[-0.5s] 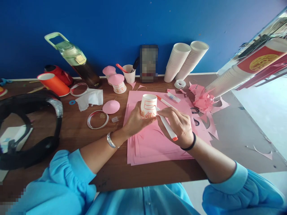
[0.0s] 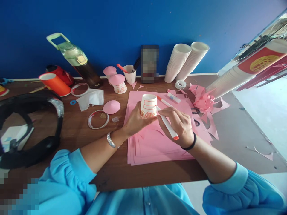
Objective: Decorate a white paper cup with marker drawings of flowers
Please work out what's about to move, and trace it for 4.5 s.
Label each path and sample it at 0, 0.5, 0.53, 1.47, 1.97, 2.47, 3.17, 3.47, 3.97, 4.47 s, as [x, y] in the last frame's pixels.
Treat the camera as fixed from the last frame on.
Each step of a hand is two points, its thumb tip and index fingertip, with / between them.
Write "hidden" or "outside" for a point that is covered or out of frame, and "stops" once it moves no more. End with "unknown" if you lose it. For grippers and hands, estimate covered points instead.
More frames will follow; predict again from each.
white marker with orange end: [169, 125] [169, 129] [170, 129] [168, 130] [166, 132] [177, 107] [173, 106] stops
left hand: [160, 117]/[149, 107] [159, 118]/[150, 108] [159, 118]/[150, 108] [158, 118]/[150, 108] [158, 119]/[150, 110] [157, 116]/[147, 103] [148, 117]/[153, 105] [155, 120]/[149, 102] [155, 118]/[149, 102] [153, 122]/[155, 106]
right hand: [161, 116]/[157, 114] [159, 118]/[158, 117] [159, 117]/[158, 117] [158, 119]/[155, 118] [156, 120]/[153, 121] [163, 110]/[166, 100] [154, 119]/[163, 97] [152, 120]/[162, 97] [151, 122]/[160, 98] [153, 123]/[162, 98]

